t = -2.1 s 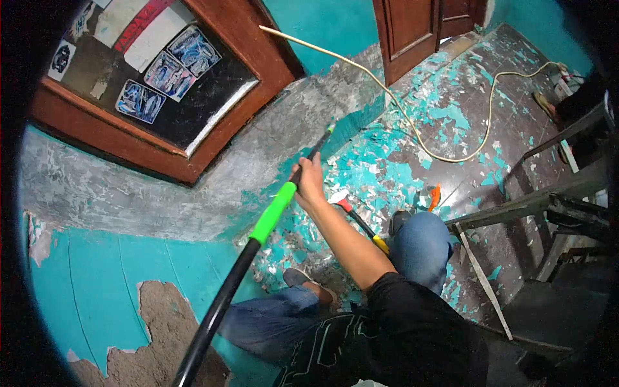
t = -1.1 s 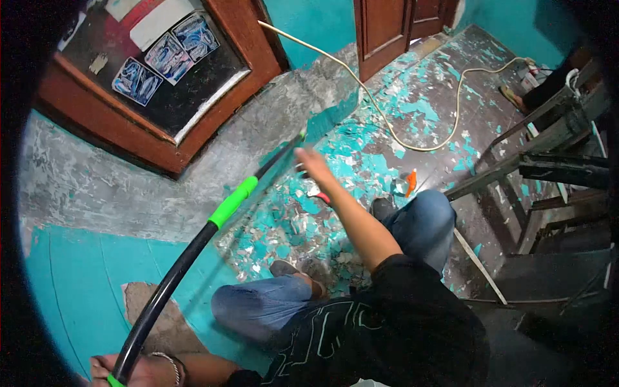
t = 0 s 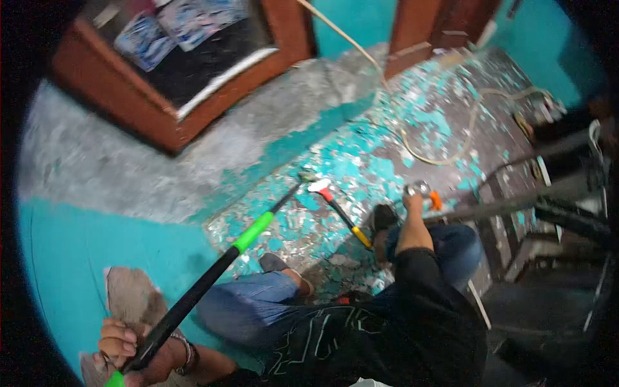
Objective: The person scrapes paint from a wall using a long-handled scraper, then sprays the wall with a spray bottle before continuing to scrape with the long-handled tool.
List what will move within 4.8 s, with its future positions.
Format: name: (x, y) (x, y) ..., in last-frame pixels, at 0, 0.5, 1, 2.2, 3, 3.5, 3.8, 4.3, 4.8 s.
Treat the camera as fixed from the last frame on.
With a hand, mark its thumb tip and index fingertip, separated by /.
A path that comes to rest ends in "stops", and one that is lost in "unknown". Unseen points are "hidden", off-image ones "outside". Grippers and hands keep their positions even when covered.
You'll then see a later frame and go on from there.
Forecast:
long black and green scraper: (253, 232) (244, 207) (247, 198) (235, 248) (183, 265) (186, 263) (186, 258) (189, 247) (188, 239)
clear spray bottle with orange trigger: (422, 194) (424, 198) (396, 182) (350, 243) (349, 226) (352, 215) (362, 173) (387, 141) (379, 149)
left hand: (126, 382)/(103, 337) (153, 250)/(157, 251) (162, 251)/(169, 243) (220, 237)/(225, 232) (139, 249)/(148, 243) (139, 250)/(148, 245) (141, 240)/(150, 238) (155, 217)/(163, 216) (153, 210)/(158, 208)
right hand: (405, 193)/(411, 195) (433, 191)/(433, 205) (390, 172)/(395, 175) (330, 234)/(340, 216) (350, 200)/(352, 186) (352, 183)/(356, 176) (348, 141)/(355, 139) (363, 114)/(373, 112) (354, 135)/(363, 124)

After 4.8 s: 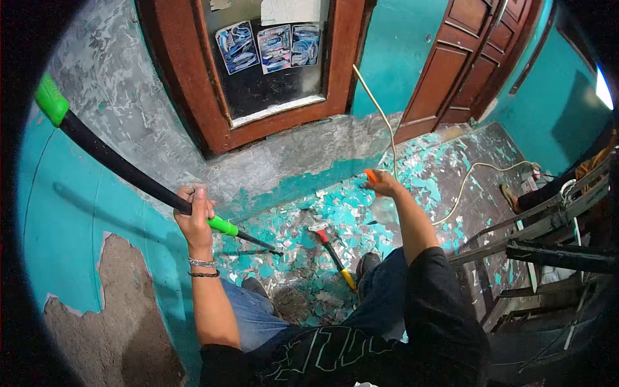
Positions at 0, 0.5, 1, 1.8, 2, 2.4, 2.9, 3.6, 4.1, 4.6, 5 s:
long black and green scraper: (221, 225) (212, 230) (209, 230) (207, 229) (208, 228) (213, 225) stops
clear spray bottle with orange trigger: (381, 199) (363, 195) (325, 209) (351, 199) (369, 198) (384, 195) (396, 194) (391, 172) (379, 184) (370, 190) (366, 197)
left hand: (198, 189)/(202, 190) (184, 196)/(189, 198) (184, 196)/(188, 197) (178, 195)/(182, 197) (177, 196)/(182, 198) (181, 191)/(187, 192) stops
right hand: (362, 184)/(370, 177) (344, 184)/(350, 173) (311, 204)/(313, 189) (338, 191)/(343, 178) (352, 185)/(359, 175) (371, 177)/(378, 171) (387, 173)/(393, 169) (392, 145)/(399, 145) (369, 161)/(376, 159) (351, 173)/(359, 165) (346, 188)/(351, 176)

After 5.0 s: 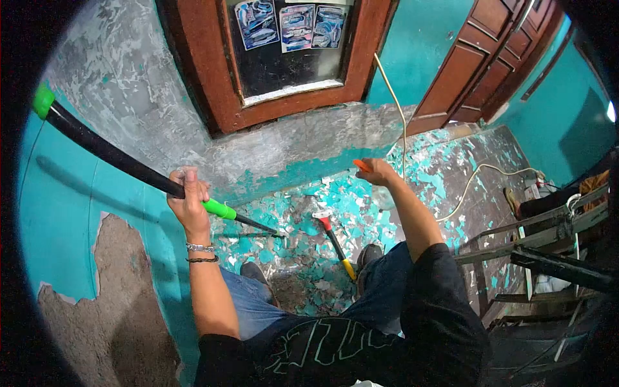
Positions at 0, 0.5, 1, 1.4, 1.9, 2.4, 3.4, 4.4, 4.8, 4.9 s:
clear spray bottle with orange trigger: (375, 188) (337, 204) (323, 244) (338, 237) (348, 231) (345, 215) (360, 205) (378, 201) (372, 187) (367, 186)
left hand: (189, 171)/(193, 173) (192, 168)/(196, 171) (204, 165)/(207, 169) (199, 168)/(202, 172) (192, 174)/(198, 179) (193, 175)/(198, 178) (197, 170)/(201, 173) stops
right hand: (355, 177)/(362, 166) (317, 198)/(323, 183) (316, 222)/(322, 221) (339, 213)/(341, 213) (349, 205)/(354, 200) (347, 187)/(351, 188) (358, 177)/(360, 178) (384, 172)/(387, 171) (377, 159)/(381, 158) (372, 158)/(376, 157)

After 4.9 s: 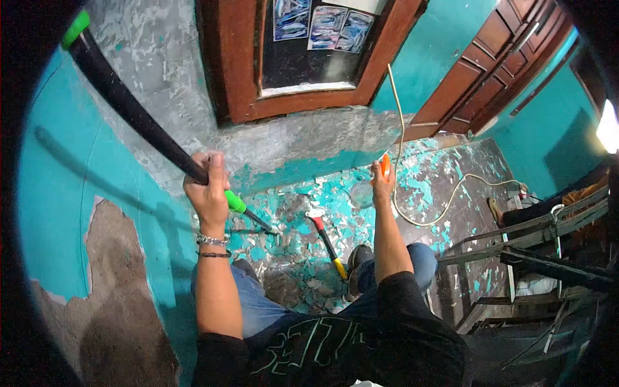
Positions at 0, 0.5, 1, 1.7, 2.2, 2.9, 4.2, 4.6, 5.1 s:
long black and green scraper: (233, 200) (225, 210) (221, 214) (204, 216) (207, 216) (213, 213) (226, 209) (274, 209) (288, 229)
clear spray bottle with orange trigger: (368, 187) (323, 227) (298, 239) (281, 240) (281, 241) (348, 214) (291, 269) stops
left hand: (217, 156)/(220, 161) (211, 161)/(213, 167) (202, 163)/(206, 171) (173, 167)/(182, 172) (177, 166)/(183, 173) (176, 167)/(185, 171) (177, 186)/(191, 191) (215, 241)/(224, 248) (219, 378)/(215, 365)
right hand: (375, 161)/(378, 160) (317, 200)/(323, 200) (284, 215)/(292, 211) (264, 224)/(275, 218) (265, 223)/(276, 216) (351, 185)/(355, 187) (292, 251)/(291, 239) (325, 172)/(324, 171) (321, 172)/(323, 168)

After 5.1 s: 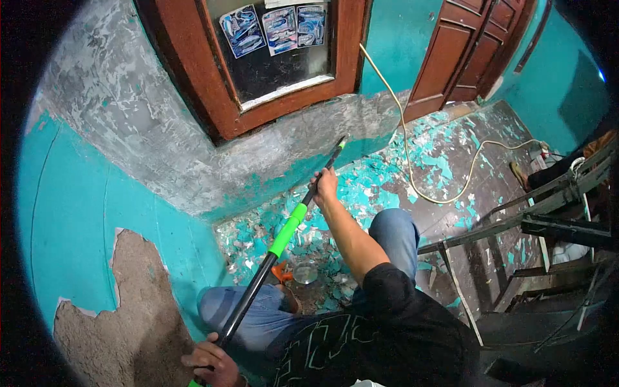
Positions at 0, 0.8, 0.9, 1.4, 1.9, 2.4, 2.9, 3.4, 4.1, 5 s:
long black and green scraper: (288, 229) (297, 231) (305, 223) (313, 212) (308, 220) (307, 221) (325, 219) (334, 219) (336, 216) (333, 204)
left hand: (227, 372)/(224, 360) (258, 317)/(235, 328) (268, 341)/(255, 331) (238, 371)/(251, 341) (252, 359)/(263, 346) (218, 358)/(229, 355) outside/(271, 386) outside (310, 371)/(308, 364) (290, 338)/(298, 337)
right hand: (323, 168)/(324, 163) (326, 167)/(325, 167) (330, 167)/(330, 166) (336, 161)/(336, 160) (333, 158)/(333, 156) (334, 161)/(333, 159) (337, 161)/(336, 158) (340, 158)/(338, 156) (343, 164)/(343, 164) (342, 162)/(344, 159)

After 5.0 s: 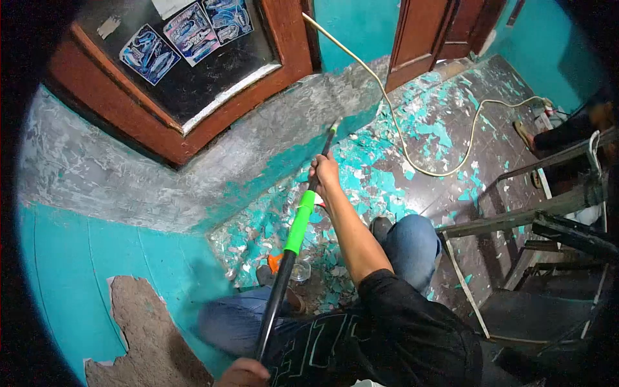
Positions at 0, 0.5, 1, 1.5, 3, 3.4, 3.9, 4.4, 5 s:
long black and green scraper: (300, 223) (325, 193) (304, 226) (315, 218) (320, 216) (307, 230) (314, 230) (315, 234) (323, 218)
left hand: (258, 381)/(269, 375) (287, 341)/(284, 336) outside (283, 386)/(287, 377) (268, 362)/(261, 346) (261, 369)/(253, 354) (260, 367)/(258, 358) (269, 363)/(261, 354) (263, 350)/(258, 346)
right hand: (317, 156)/(318, 151) (335, 146)/(338, 141) (323, 162)/(326, 155) (327, 160)/(332, 151) (334, 165)/(343, 158) (322, 186)/(332, 178) (323, 190)/(335, 179) (326, 194)/(336, 183) (335, 182)/(346, 172)

